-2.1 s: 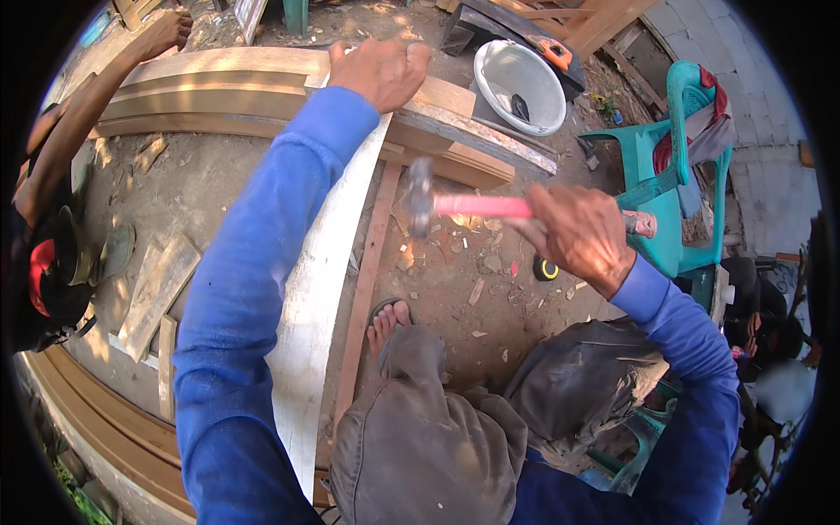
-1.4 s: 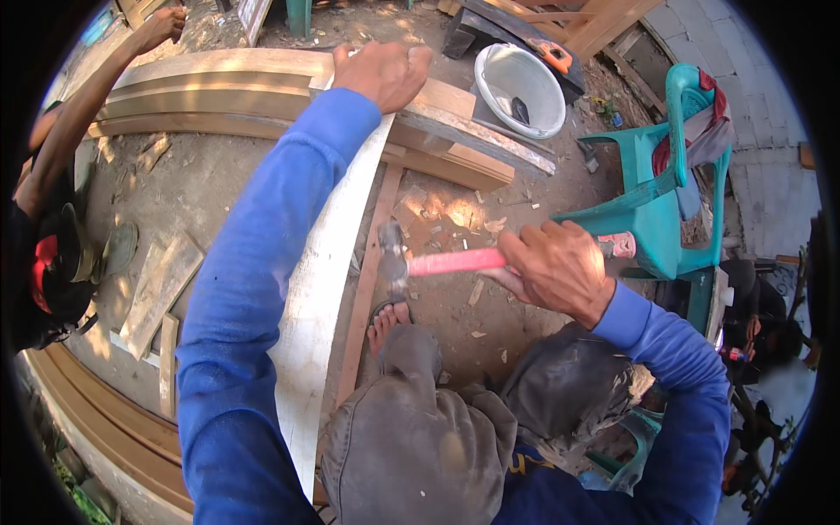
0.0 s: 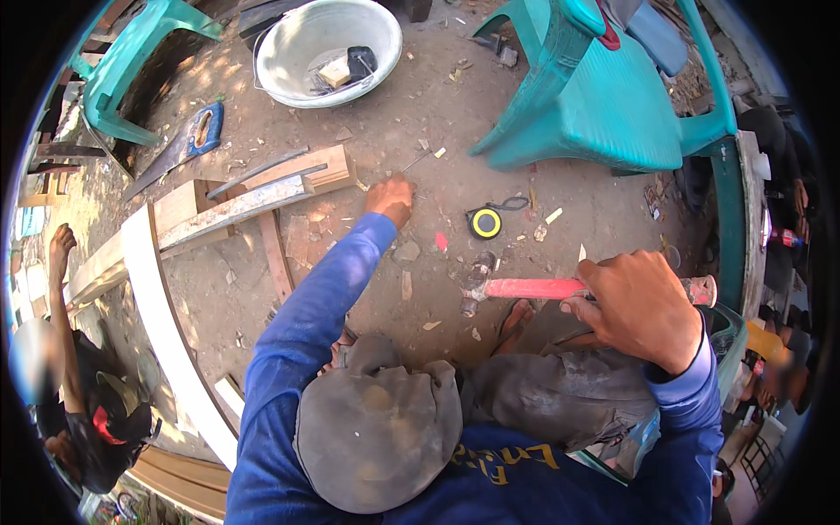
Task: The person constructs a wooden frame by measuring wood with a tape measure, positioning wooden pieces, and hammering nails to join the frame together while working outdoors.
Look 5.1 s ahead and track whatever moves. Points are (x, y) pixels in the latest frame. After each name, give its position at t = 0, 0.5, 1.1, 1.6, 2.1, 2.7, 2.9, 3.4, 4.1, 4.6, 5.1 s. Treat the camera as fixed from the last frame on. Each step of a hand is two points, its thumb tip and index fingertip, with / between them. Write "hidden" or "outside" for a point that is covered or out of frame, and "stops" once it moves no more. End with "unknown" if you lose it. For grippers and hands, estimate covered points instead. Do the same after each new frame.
hammer with red handle: (571, 289) (544, 289) (501, 273) (282, 314) (114, 358) (110, 347) (109, 344) (104, 333) (98, 352) (103, 346) (135, 409)
thin steel nail: (417, 160) (417, 159) (293, 256) (145, 317) (171, 265) hidden hidden hidden hidden hidden hidden
left hand: (404, 196)/(409, 192) (421, 190)/(423, 186) (322, 251)/(318, 227) (146, 300)/(154, 292) (161, 260)/(168, 240) (174, 257)/(162, 247) (172, 248)/(159, 240) (168, 240)/(161, 236) (170, 242)/(165, 233) (213, 408)/(221, 367) (226, 407)/(233, 368)
right hand: (580, 301)/(601, 287) (559, 304)/(582, 288) (519, 284)/(538, 260) (323, 322)/(352, 278) (124, 333)/(98, 323) (118, 323)/(97, 310) (114, 319)/(93, 307) (107, 305)/(85, 299) (112, 337)/(90, 329) (116, 326)/(95, 317) (139, 389)/(115, 374)

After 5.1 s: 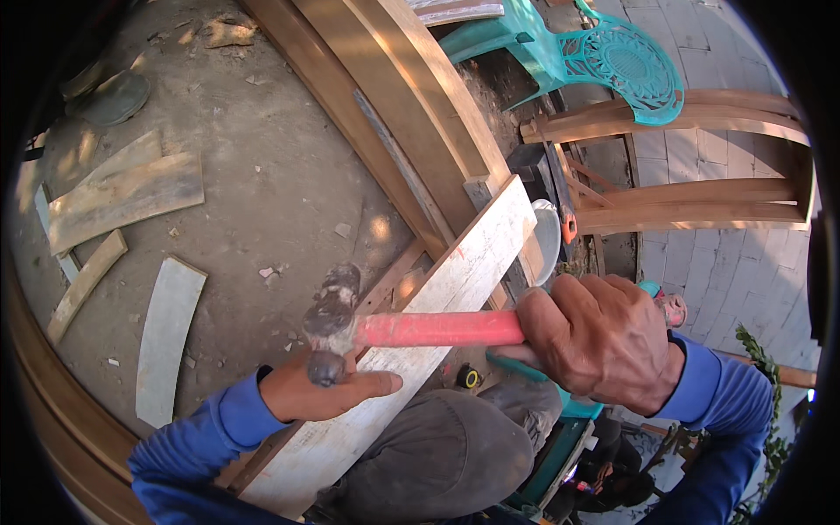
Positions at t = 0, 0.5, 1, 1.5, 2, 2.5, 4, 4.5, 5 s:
hammer with red handle: (492, 328) (522, 284) (542, 238) (566, 220) (534, 381) (440, 356) stops
left hand: (397, 385)/(399, 349) (397, 386)/(404, 351) (402, 378)/(407, 346) (400, 382)/(402, 355) (362, 385)/(349, 354) (344, 367)/(294, 291) (365, 344)/(317, 278) (371, 337)/(327, 256) (500, 383)/(482, 366)
right hand: (514, 325)/(561, 308) (540, 291)/(577, 280) (552, 239)/(582, 234) (566, 228)/(600, 221) (530, 398)/(534, 390) (486, 339)/(488, 336) unknown

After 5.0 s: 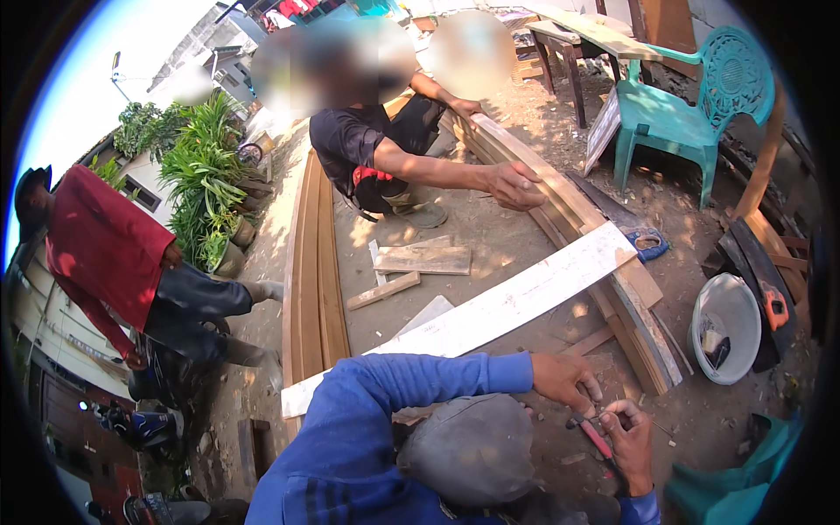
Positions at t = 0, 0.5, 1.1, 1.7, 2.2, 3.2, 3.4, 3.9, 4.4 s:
hammer with red handle: (602, 446) (602, 446) (603, 452) (603, 487) (620, 423) (616, 384) (643, 348) (610, 379) (607, 407)
thin steel nail: (600, 411) (599, 407) (598, 378) (592, 353) (613, 304) hidden hidden hidden hidden
left hand: (591, 416)/(593, 408) (598, 409)/(597, 410) (597, 371)/(598, 373) (594, 336)/(599, 340) (611, 298)/(614, 303) (619, 298)/(621, 302) (617, 296)/(620, 300) (572, 324)/(583, 326) (519, 296)/(521, 272)
right hand: (604, 412)/(603, 416) (610, 440)/(619, 434) (607, 477)/(621, 469) (594, 488)/(605, 485) (612, 432)/(632, 424) (618, 381)/(652, 378) (632, 356)/(663, 357) (604, 385)/(635, 379) (594, 448)/(608, 432)

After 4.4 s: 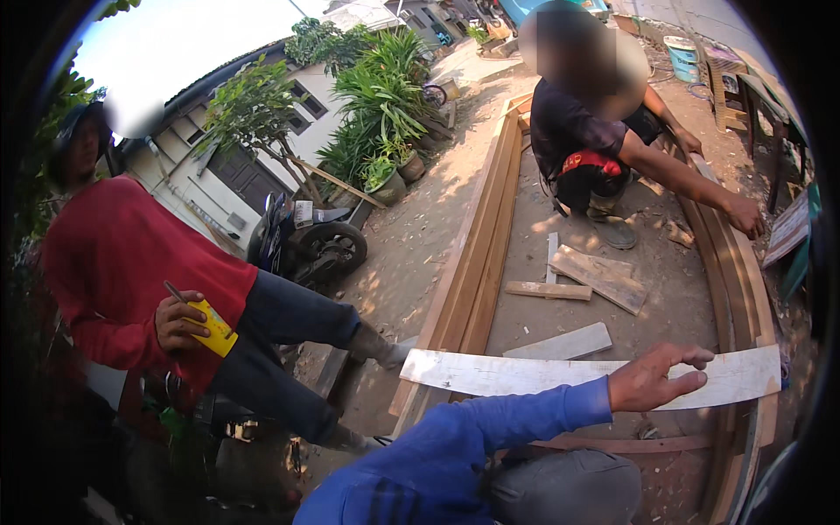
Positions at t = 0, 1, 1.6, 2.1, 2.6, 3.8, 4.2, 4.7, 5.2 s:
hammer with red handle: (680, 512) outside hidden hidden hidden outside outside outside (722, 494)
left hand: (701, 382)/(703, 354) (689, 368)/(664, 351) (688, 372)/(667, 351) (684, 366)/(662, 350) (686, 367)/(662, 354) (676, 372)/(651, 358) (671, 334)/(652, 311) (726, 364)/(706, 359) (734, 366)/(710, 370)
right hand: outside outside outside outside outside outside outside outside (704, 503)/(719, 507)

